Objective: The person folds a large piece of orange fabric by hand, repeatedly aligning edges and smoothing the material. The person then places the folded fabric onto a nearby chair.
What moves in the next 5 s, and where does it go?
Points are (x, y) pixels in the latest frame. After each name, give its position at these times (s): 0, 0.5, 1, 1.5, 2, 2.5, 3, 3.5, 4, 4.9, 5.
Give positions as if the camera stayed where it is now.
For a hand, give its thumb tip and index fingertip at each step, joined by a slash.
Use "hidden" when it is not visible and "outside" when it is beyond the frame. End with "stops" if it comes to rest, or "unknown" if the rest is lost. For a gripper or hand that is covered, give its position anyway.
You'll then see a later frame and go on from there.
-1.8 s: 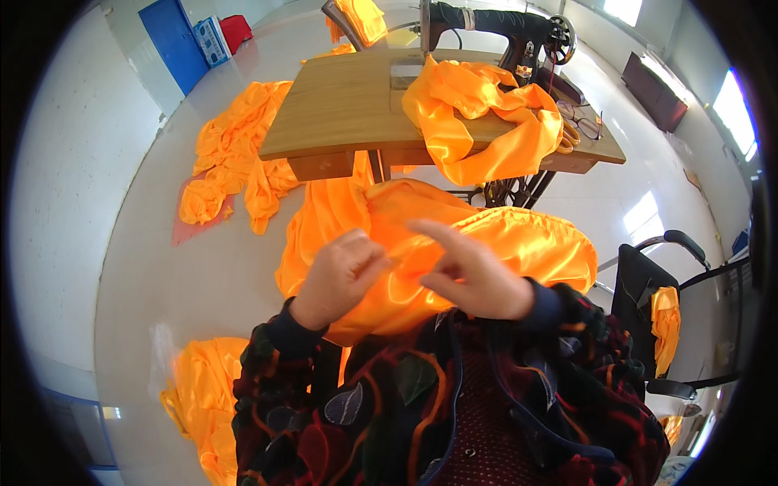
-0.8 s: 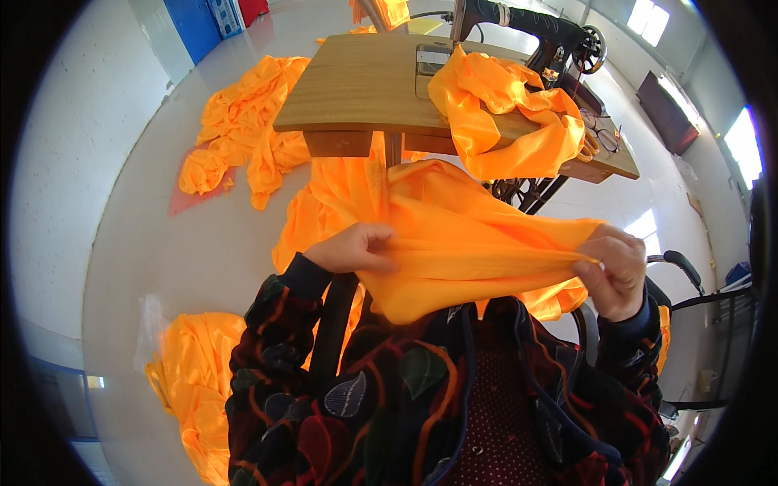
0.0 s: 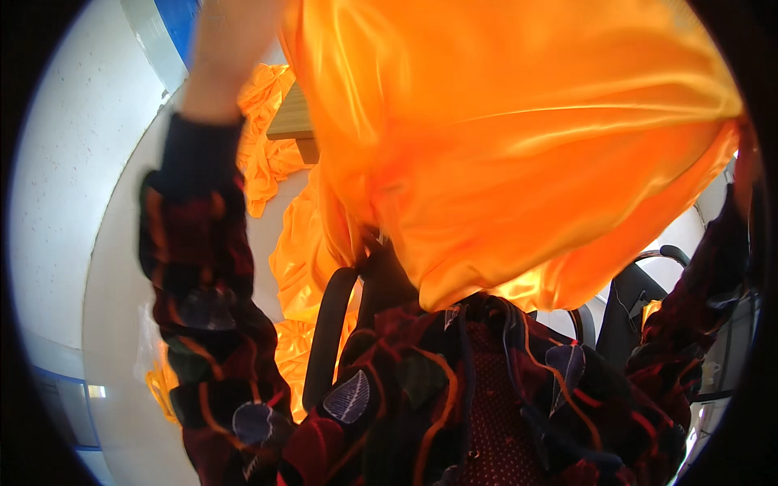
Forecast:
large orange satin fabric: (486, 158) (505, 222) (445, 150) (481, 231) (486, 234) (464, 235) (463, 244) (416, 224) (404, 232) (425, 235) (425, 231)
left hand: outside (375, 223)/(366, 229) outside (341, 276)/(339, 255) (319, 273)/(311, 270) (310, 265)/(301, 265) (331, 256)/(333, 253) (397, 273)/(397, 271) (386, 279)/(389, 270) (330, 226)/(326, 215) (315, 214)/(311, 205)

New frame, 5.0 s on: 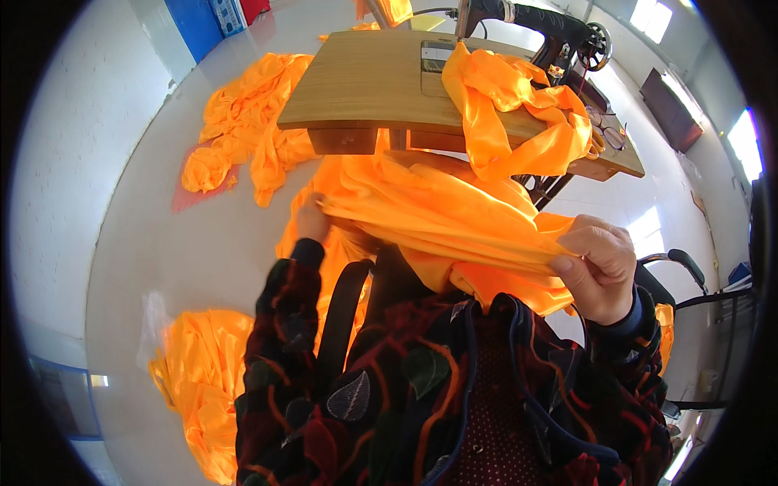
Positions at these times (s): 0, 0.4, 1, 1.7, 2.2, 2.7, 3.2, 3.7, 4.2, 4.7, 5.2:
large orange satin fabric: (438, 225) (415, 175) (403, 224) (421, 246) (447, 234) (480, 238) (473, 235) (446, 236) (454, 238) (459, 233) (460, 232)
left hand: (324, 205)/(320, 196) (159, 125)/(165, 120) (115, 182)/(115, 176) (185, 288)/(182, 288) (299, 188)/(300, 184) (403, 166)/(415, 156) (351, 179)/(352, 178) (304, 211)/(302, 208) (373, 246)/(377, 235) (381, 262)/(380, 259) (379, 246)/(390, 237)
right hand: (551, 259)/(560, 247) (673, 163)/(656, 154) (655, 276)/(647, 270) (648, 272)/(640, 269) (639, 315)/(636, 304) (635, 331)/(632, 314) (639, 319)/(634, 308) (650, 284)/(641, 286) stops

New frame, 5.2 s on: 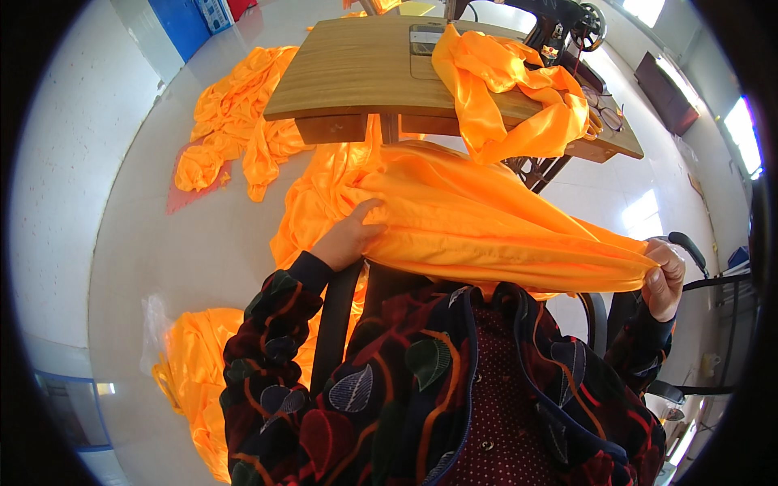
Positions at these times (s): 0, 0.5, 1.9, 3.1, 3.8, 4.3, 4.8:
large orange satin fabric: (456, 219) (463, 223) (421, 205) (442, 247) (418, 233) (418, 236) (421, 226)
left hand: (374, 236)/(384, 227) (350, 224)/(351, 220) (406, 250)/(407, 243) (390, 178)/(393, 174) (234, 234)/(238, 231) (338, 318)/(337, 308) (320, 292)/(320, 284)
right hand: (652, 271)/(642, 273) (646, 266)/(639, 268) (410, 268)/(403, 246) (524, 365)/(530, 356) (655, 203)/(645, 216) (653, 192)/(647, 210) (650, 194)/(644, 209)

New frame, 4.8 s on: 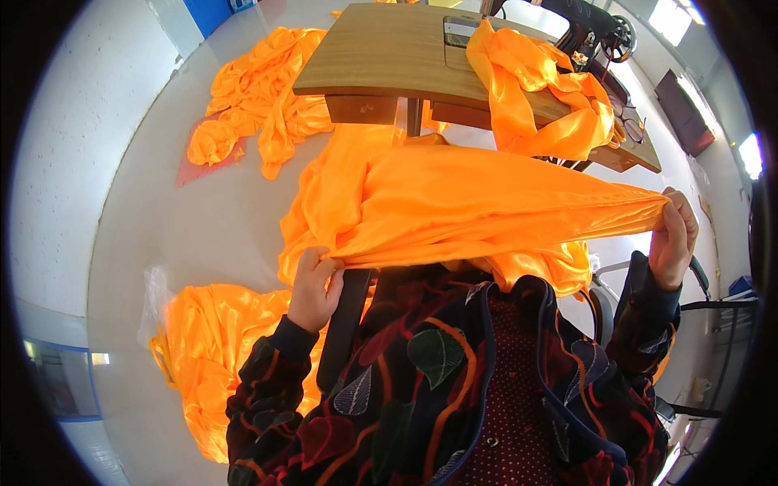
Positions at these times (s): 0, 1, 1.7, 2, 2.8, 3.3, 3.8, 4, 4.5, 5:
large orange satin fabric: (450, 213) (432, 206) (448, 205) (450, 191) (445, 202) (459, 192) (466, 190) (476, 188) (484, 186) (507, 180)
left hand: (336, 273)/(336, 265) (275, 243)/(269, 247) (374, 227)/(378, 219) (412, 227)/(417, 219) (389, 201)/(393, 193) (321, 230)/(320, 223) (421, 245)/(421, 237) (402, 202)/(400, 193) (365, 178)/(371, 180) (452, 237)/(459, 222)
right hand: (669, 205)/(662, 219) (642, 208)/(636, 215) (560, 219)/(562, 171) (421, 236)/(411, 212) (593, 230)/(593, 225) (726, 160)/(712, 145) (723, 141)/(705, 119) (721, 145)/(703, 123) (712, 145)/(694, 123) (704, 121)/(687, 107)

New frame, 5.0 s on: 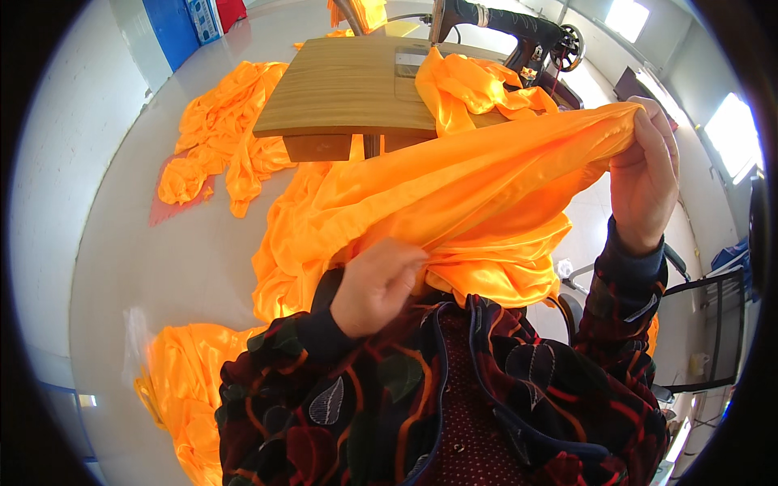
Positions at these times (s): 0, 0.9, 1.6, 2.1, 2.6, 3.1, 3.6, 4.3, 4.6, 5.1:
large orange satin fabric: (450, 207) (449, 206) (426, 212) (399, 232) (398, 226) (404, 235) (409, 228) (411, 232) (401, 238) (413, 229)
left hand: (407, 263)/(413, 249) (437, 255)/(437, 233) (304, 251)/(305, 245) (286, 319)/(279, 310) (209, 301)/(208, 297) (280, 337)/(280, 328) (373, 274)/(372, 272) (324, 246)/(324, 241) (304, 301)/(302, 294) (276, 296)/(275, 295)
right hand: (646, 117)/(626, 107) (640, 132)/(620, 123) (625, 138)/(608, 130) (649, 142)/(631, 130) (656, 165)/(639, 151) (654, 160)/(638, 148) (655, 163)/(640, 151) (654, 163)/(637, 152) (653, 159)/(640, 149) (650, 167)/(637, 158)

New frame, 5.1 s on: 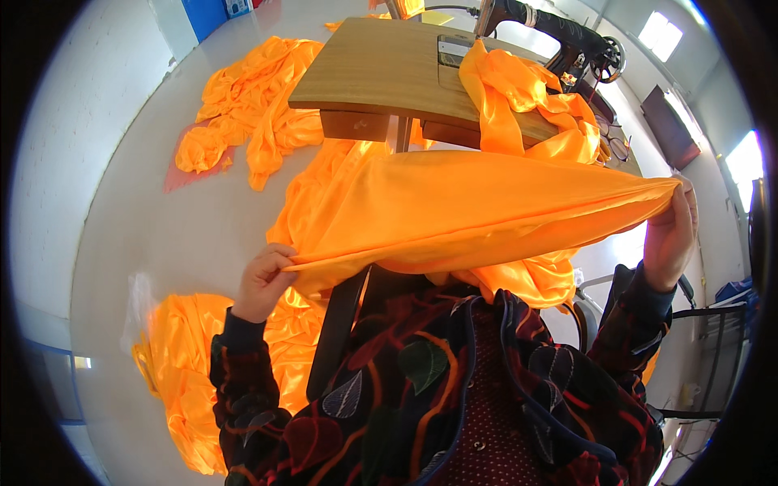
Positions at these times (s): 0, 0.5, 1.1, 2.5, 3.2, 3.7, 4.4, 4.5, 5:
large orange satin fabric: (456, 219) (452, 215) (448, 217) (419, 220) (424, 218) (416, 216) (417, 222) (415, 220) (416, 213)
left hand: (296, 274)/(296, 273) (280, 262)/(276, 267) (347, 249)/(334, 243) (355, 258)/(364, 240) (315, 243)/(320, 234) (320, 261)/(314, 252) (328, 282)/(328, 277) (318, 276)/(316, 272) (283, 262)/(269, 255)
right hand: (681, 190)/(670, 179) (676, 195)/(666, 184) (622, 196)/(626, 181) (563, 250)/(560, 249) (657, 210)/(647, 204) (650, 211)/(640, 206) (648, 213)/(638, 208) stops

